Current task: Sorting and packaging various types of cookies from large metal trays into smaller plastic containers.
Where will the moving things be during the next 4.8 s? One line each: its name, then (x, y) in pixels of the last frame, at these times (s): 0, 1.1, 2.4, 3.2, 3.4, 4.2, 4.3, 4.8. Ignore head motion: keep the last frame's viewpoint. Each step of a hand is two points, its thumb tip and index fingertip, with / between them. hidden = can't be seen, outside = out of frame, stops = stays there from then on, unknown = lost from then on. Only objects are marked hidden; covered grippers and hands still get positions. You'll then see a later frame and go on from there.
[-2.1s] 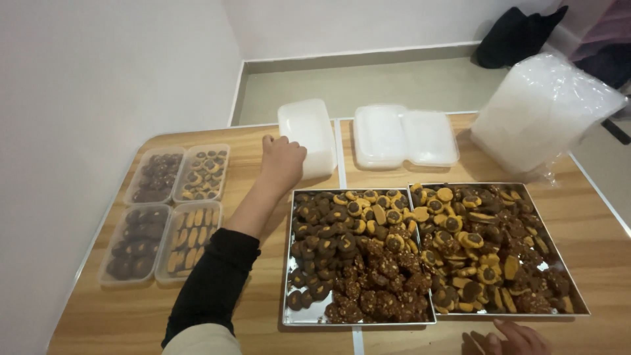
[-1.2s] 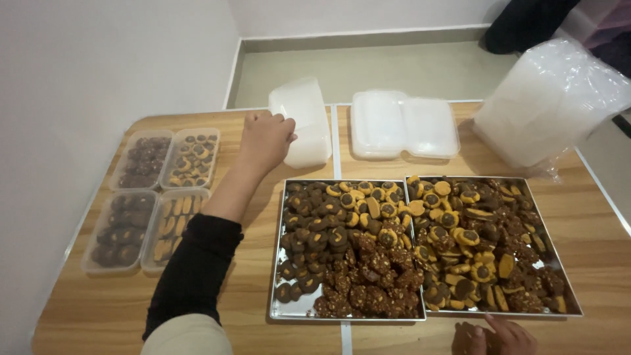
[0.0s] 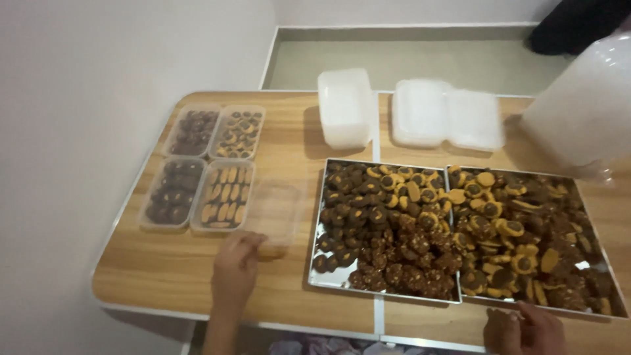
clear plastic container: (273, 214) (281, 225) (277, 230) stops
left hand: (253, 248)/(264, 238) (293, 236)/(301, 225) (378, 270)/(386, 265) (381, 268)/(387, 264) (380, 267)/(385, 263) (376, 263)/(384, 264) stops
right hand: (511, 316)/(518, 304) (521, 312)/(523, 305) (467, 236)/(475, 217) (408, 257)/(405, 236) (408, 255)/(402, 233) (481, 245)/(485, 231) (490, 246)/(495, 233) (513, 237)/(518, 227)

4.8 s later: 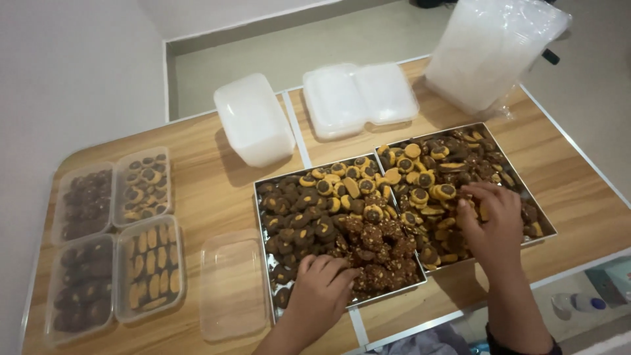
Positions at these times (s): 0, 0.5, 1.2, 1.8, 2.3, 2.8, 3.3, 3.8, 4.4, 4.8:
left hand: (349, 282)/(357, 274) (353, 284)/(359, 276) (353, 284)/(359, 274) (354, 282)/(359, 274) (356, 284)/(362, 277) (353, 279)/(353, 271) (299, 248)/(294, 229) (304, 247)/(286, 223) (303, 250)/(294, 245) (300, 267)/(300, 227)
right hand: (463, 201)/(464, 190) (450, 181)/(448, 158) (459, 183)/(448, 171) (415, 202)/(402, 190) (355, 180)/(348, 177) (349, 201)/(336, 184) (442, 246)/(443, 232) (438, 260)/(439, 244) (440, 258)/(443, 239) (441, 258)/(443, 241)

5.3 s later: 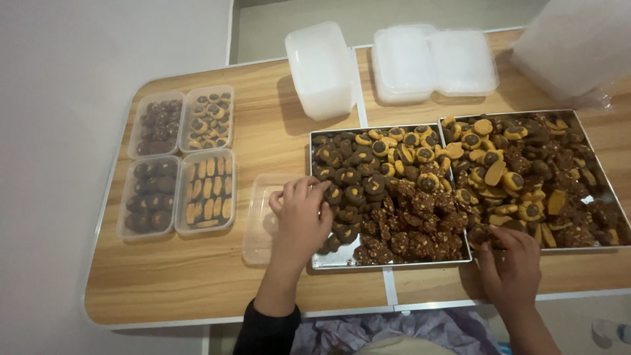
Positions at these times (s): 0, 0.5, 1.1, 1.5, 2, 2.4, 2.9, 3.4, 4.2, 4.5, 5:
round chocolate cookie with nut: hidden hidden hidden hidden hidden hidden hidden (307, 181) (274, 198) stops
left hand: (326, 205)/(331, 184) (337, 209)/(330, 188) (334, 202)/(323, 180) (332, 182)/(326, 156) (327, 202)/(320, 183) (333, 201)/(325, 190) (339, 199)/(328, 195) (305, 189)/(302, 181) (271, 194)/(274, 196) (266, 191)/(265, 180) (282, 197)/(265, 171)

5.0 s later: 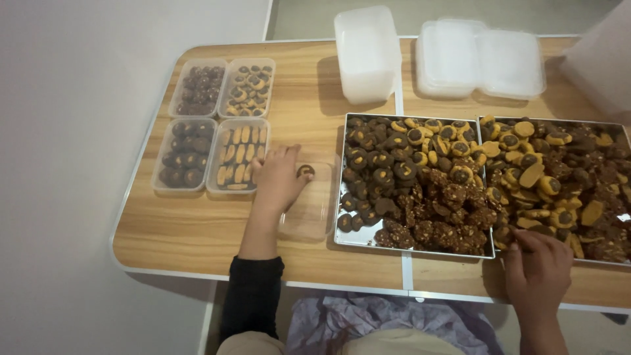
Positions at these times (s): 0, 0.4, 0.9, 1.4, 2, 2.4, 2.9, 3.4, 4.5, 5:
round chocolate cookie with nut: hidden hidden hidden hidden hidden hidden (357, 163) (353, 167) (314, 175) (315, 178)
left hand: (312, 173)/(299, 146) (297, 175)/(302, 151) (310, 173)/(302, 149) (309, 171)/(303, 152) (315, 170)/(302, 150) (316, 160)/(314, 138) (354, 175)/(361, 154) (354, 176)/(356, 162) (314, 177)/(314, 176) (312, 170)/(310, 171)

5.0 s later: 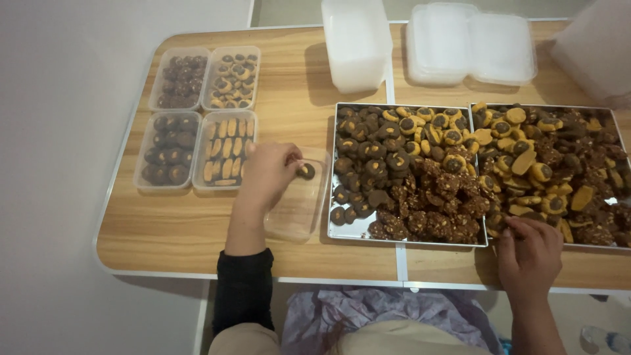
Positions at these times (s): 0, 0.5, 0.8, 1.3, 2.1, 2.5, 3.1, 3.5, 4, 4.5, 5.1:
round chocolate cookie with nut: (307, 172) (308, 167) (307, 161) (307, 161) (307, 161) (307, 161) (307, 161) (307, 161) (307, 161) (306, 159) (295, 162)
left hand: (303, 164)/(301, 164) (308, 170)/(310, 167) (309, 171)/(310, 138) (283, 155)/(287, 148) (295, 161)/(287, 157) (290, 169)/(287, 139) (293, 160)/(285, 146) (296, 154)/(291, 136) (300, 166)/(298, 164) (308, 167)/(311, 154) (299, 169)/(298, 156)

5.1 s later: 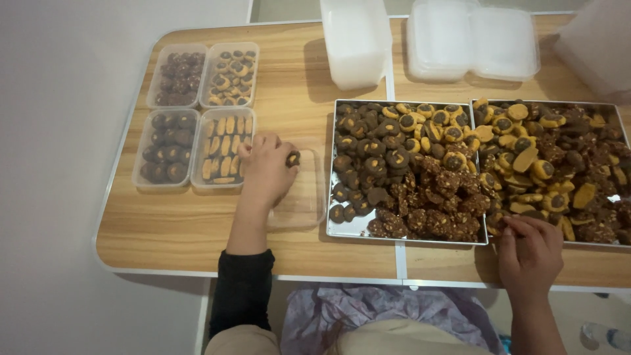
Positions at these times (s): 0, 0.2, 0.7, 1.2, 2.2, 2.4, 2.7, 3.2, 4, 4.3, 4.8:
round chocolate cookie with nut: (293, 159) (293, 159) (292, 157) (305, 157) (305, 157) (305, 157) (305, 157) (305, 157) hidden hidden hidden
round chocolate cookie with nut: hidden hidden (375, 166) (375, 166) (375, 166) (375, 166) (378, 170) (371, 173) (306, 149) (313, 164) (318, 163)
left hand: (297, 166)/(297, 153) (298, 167)/(296, 151) (298, 165)/(298, 151) (283, 148)/(279, 133) (354, 177)/(359, 161) (367, 187)/(376, 169) (366, 185)/(377, 176) (365, 183)/(375, 178) (311, 163)/(313, 144) (316, 174)/(318, 156) (317, 173)/(323, 155)

